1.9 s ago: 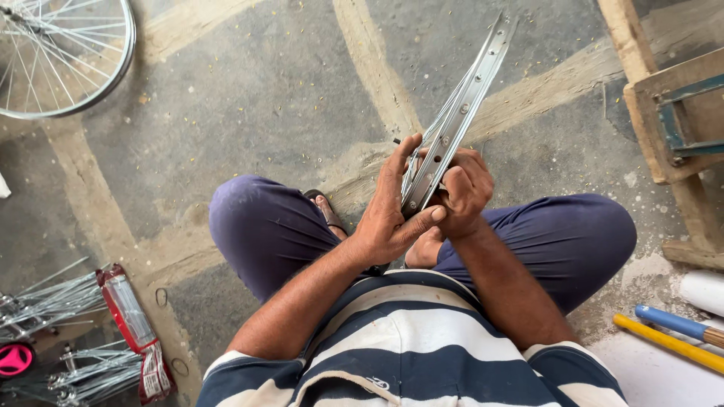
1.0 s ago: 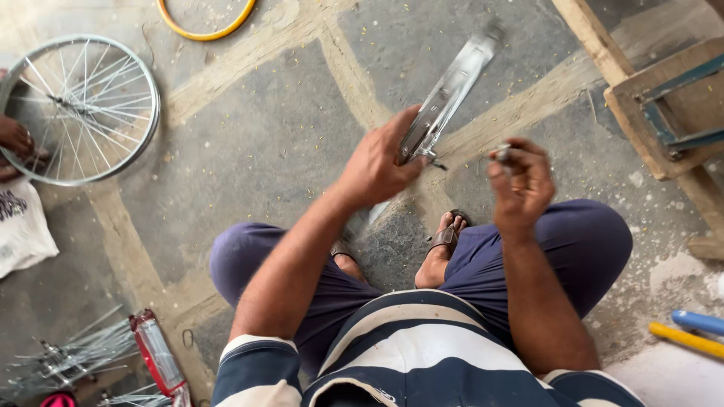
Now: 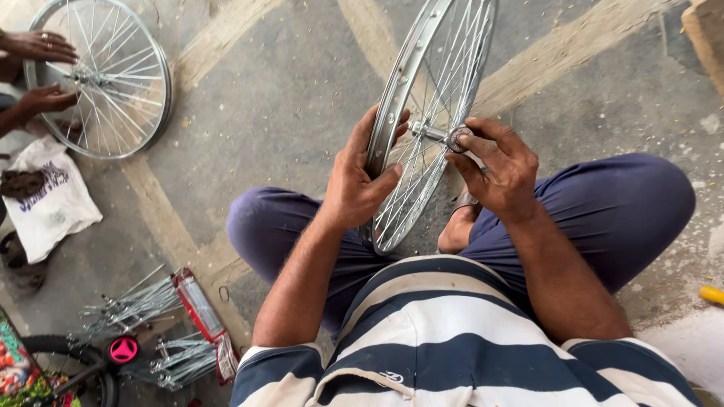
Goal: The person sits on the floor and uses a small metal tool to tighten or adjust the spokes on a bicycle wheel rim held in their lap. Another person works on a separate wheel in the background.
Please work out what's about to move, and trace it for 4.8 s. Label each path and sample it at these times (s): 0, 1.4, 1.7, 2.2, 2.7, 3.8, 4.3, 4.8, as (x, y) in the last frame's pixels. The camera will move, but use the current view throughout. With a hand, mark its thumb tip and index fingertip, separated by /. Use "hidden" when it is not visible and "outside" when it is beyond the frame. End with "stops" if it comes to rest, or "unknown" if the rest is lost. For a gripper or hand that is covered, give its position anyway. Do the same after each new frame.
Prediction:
silver spoked bicycle wheel: (428, 127) (417, 137) (409, 137) (408, 144) (407, 147) (417, 142) stops
small round metal spoke wrench: (459, 139) (421, 175) hidden hidden hidden hidden (437, 167) (442, 161)
left hand: (397, 167)/(383, 98) (422, 207)/(389, 119) (413, 228)/(372, 136) (422, 208)/(386, 125) (421, 230)/(367, 150) (411, 211)/(363, 137) (416, 213)/(366, 138) (416, 213)/(372, 136)
right hand: (446, 155)/(462, 137) (400, 172)/(414, 160) (406, 196)/(407, 175) (431, 176)/(413, 156) (401, 179)/(414, 163) (403, 169)/(395, 150) (401, 167)/(416, 159) (406, 163)/(412, 129)

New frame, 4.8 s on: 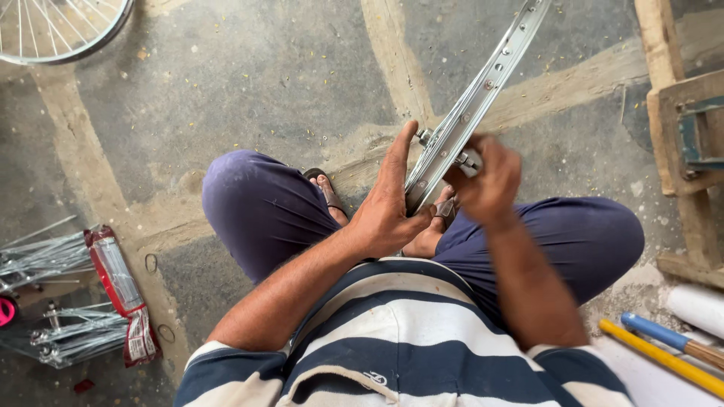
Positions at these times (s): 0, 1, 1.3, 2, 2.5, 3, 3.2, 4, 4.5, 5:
small round metal spoke wrench: (469, 163) (458, 154) (449, 158) (451, 165) (455, 147) (448, 149) (449, 148) (423, 167) hidden hidden
left hand: (428, 209)/(406, 122) (428, 207)/(394, 126) (458, 180)/(424, 74) (464, 185)/(443, 78) (435, 185)/(413, 91) (417, 190)/(390, 117) (418, 188)/(392, 116) (427, 195)/(387, 115) (437, 205)/(384, 116) (439, 212)/(387, 118)
right hand: (430, 157)/(447, 125) (431, 151)/(445, 128) (432, 161)/(439, 144) (437, 171)/(431, 155) (473, 150)/(474, 137) (433, 162)/(454, 149) (431, 162)/(449, 147) (422, 182)/(430, 160) (444, 167)/(435, 152) (421, 182)/(416, 149)

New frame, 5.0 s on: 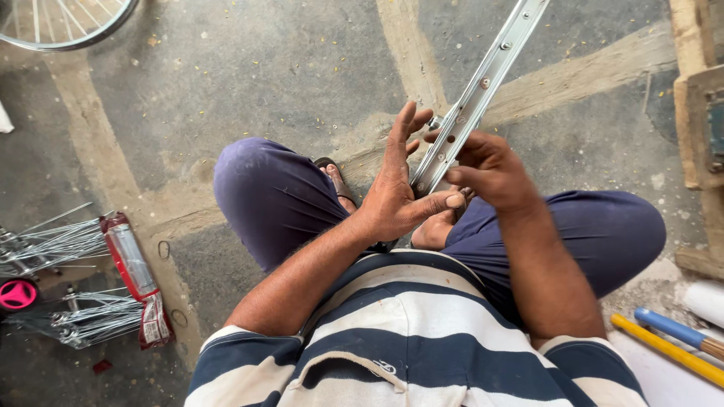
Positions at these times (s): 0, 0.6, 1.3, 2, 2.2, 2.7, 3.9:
small round metal spoke wrench: hidden hidden hidden hidden hidden (464, 170) (468, 150)
left hand: (454, 206)/(403, 108) (454, 204)/(407, 108) (457, 206)/(412, 109) (460, 203)/(417, 108) (465, 206)/(416, 110) (457, 204)/(413, 110) (445, 186)/(432, 105)
right hand: (436, 175)/(431, 141) (433, 155)/(435, 131) (439, 147)/(453, 126) (446, 174)/(445, 147) (441, 152)/(451, 122) (432, 169)/(457, 161) (450, 162)/(462, 137)

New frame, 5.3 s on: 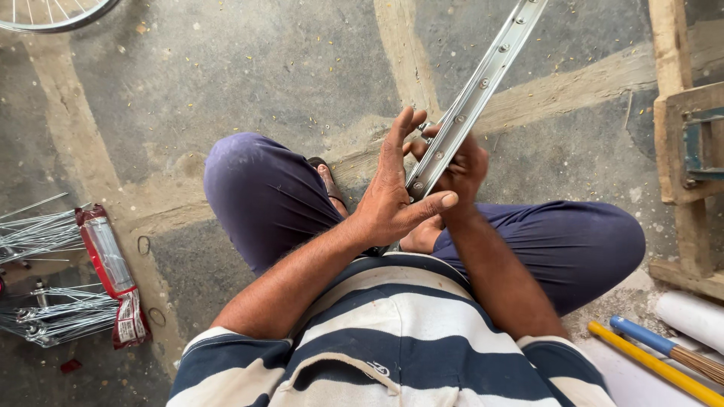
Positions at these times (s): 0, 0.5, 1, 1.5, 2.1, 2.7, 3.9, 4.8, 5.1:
small round metal spoke wrench: hidden (455, 165) hidden hidden hidden (467, 157) (452, 162) (456, 161) (458, 161)
left hand: (451, 204)/(403, 110) (448, 203)/(402, 110) (451, 206)/(405, 114) (451, 204)/(405, 115) (452, 206)/(408, 115) (454, 207)/(413, 117) (452, 204)/(414, 115) (445, 206)/(434, 132) (447, 203)/(419, 121)
right hand: (429, 145)/(444, 124) (433, 163)/(451, 139) (426, 168)/(422, 137) (444, 176)/(447, 147) (451, 165)/(443, 134) (461, 162)/(460, 134) (444, 161)/(450, 132) (463, 154)/(446, 148) (468, 155)/(457, 146)

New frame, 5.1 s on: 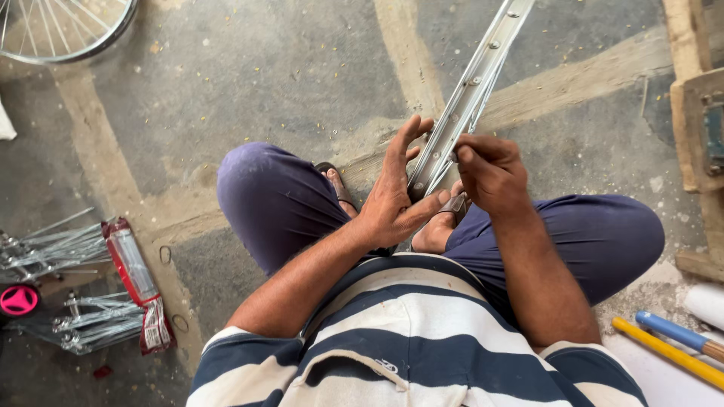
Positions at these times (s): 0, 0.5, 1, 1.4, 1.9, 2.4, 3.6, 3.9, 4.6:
left hand: (445, 198)/(411, 119) (448, 208)/(411, 123) (443, 208)/(400, 117) (442, 203)/(405, 110) (450, 208)/(409, 120) (446, 198)/(393, 108) (460, 198)/(411, 99) (460, 205)/(415, 106) (460, 192)/(415, 102)
right hand: (466, 149)/(454, 141) (462, 177)/(457, 159) (415, 150)/(422, 127) (429, 137)/(445, 117) (433, 141)/(441, 115) (425, 157)/(446, 152) (431, 158)/(424, 126) (439, 170)/(455, 153) (427, 148)/(427, 120)

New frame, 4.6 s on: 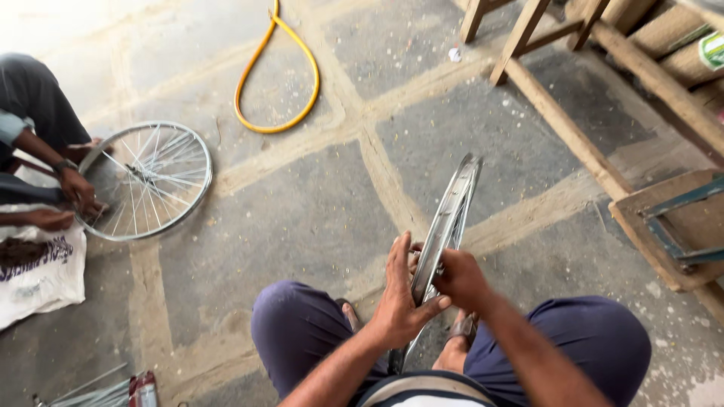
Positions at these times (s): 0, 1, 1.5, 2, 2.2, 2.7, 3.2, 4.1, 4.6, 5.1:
silver spoked bicycle wheel: (434, 258) (434, 264) (428, 256) (419, 257) (424, 249) (421, 252) (423, 261) (425, 267) (423, 264) (422, 262)
small round metal spoke wrench: hidden hidden (443, 267) (438, 266) (428, 257) (427, 260) (427, 263) (437, 263) stops
left hand: (447, 301)/(400, 237) (445, 310)/(403, 246) (441, 307)/(398, 242) (428, 255)/(405, 197) (420, 284)/(400, 225) (425, 293)/(395, 237) (431, 293)/(385, 236) (438, 297)/(396, 239) stops
right hand: (420, 271)/(415, 250) (447, 279)/(432, 258) (426, 280)/(428, 263) (429, 270)/(437, 247) (429, 263)/(436, 242) (428, 268)/(429, 253) (432, 263)/(429, 250) (426, 264)/(434, 252) (427, 247)/(448, 251) (430, 258)/(432, 239)

